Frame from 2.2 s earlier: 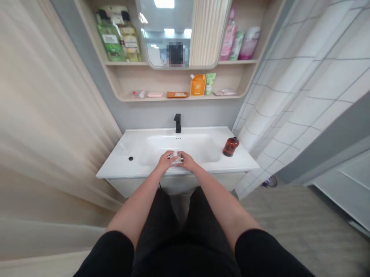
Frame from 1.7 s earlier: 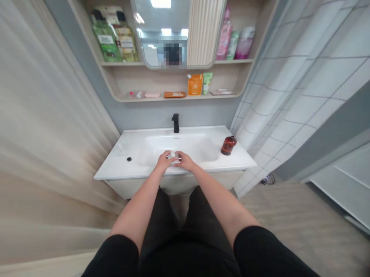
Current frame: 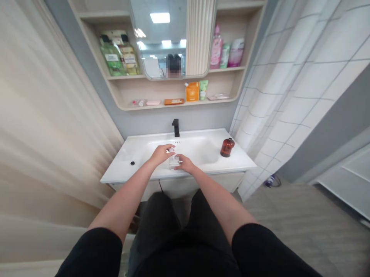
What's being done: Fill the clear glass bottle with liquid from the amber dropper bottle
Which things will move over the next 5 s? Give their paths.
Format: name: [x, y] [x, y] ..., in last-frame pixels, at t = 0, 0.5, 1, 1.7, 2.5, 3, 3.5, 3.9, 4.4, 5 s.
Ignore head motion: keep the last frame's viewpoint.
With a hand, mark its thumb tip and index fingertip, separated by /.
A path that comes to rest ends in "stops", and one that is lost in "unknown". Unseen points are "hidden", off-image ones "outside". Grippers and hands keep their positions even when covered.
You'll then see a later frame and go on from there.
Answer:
clear glass bottle: [175, 162] [175, 161] [174, 162] [174, 161] [174, 162] [171, 160] [168, 158] stops
amber bottle: [227, 148] [227, 148] [227, 148] [227, 148] [227, 148] [227, 148] [227, 147] [197, 151] [182, 156] [180, 157]
small translucent white bottle cap: [171, 150] [167, 147] [116, 166] [119, 166] hidden hidden hidden hidden hidden hidden
left hand: [175, 154]/[175, 148] [171, 150]/[170, 143] [123, 167]/[116, 166] [125, 166]/[120, 162] [176, 168]/[173, 159] [173, 166]/[170, 158] [171, 163]/[167, 156] stops
right hand: [174, 169]/[175, 158] [174, 169]/[175, 158] [174, 169]/[176, 158] [175, 169]/[175, 158] [174, 169]/[175, 157] [206, 154]/[209, 152] [220, 150]/[230, 144] [191, 155]/[197, 146] [179, 164]/[181, 154] [178, 166]/[179, 154]

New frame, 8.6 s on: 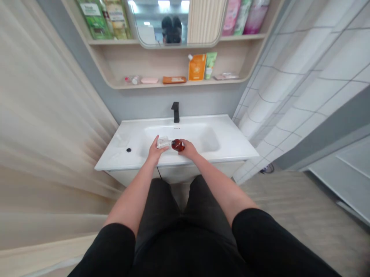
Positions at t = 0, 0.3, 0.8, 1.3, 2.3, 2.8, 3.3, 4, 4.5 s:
clear glass bottle: [164, 143] [164, 144] [164, 143] [163, 144] [164, 141] [164, 141] [165, 139] [167, 136] [170, 133]
left hand: [168, 147]/[159, 135] [169, 148]/[160, 135] [169, 148]/[160, 135] [169, 148]/[160, 135] [169, 146]/[161, 134] [170, 146]/[162, 133] [170, 145]/[163, 131] [172, 143]/[166, 128] [174, 140]/[169, 125]

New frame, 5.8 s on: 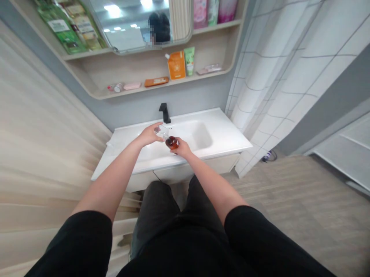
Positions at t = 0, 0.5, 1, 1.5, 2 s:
clear glass bottle: [162, 132] [166, 131] [168, 129] stops
left hand: [165, 141]/[162, 123] [166, 140]/[166, 122] [168, 139]/[170, 120] [169, 139]/[173, 121] [169, 138]/[174, 121]

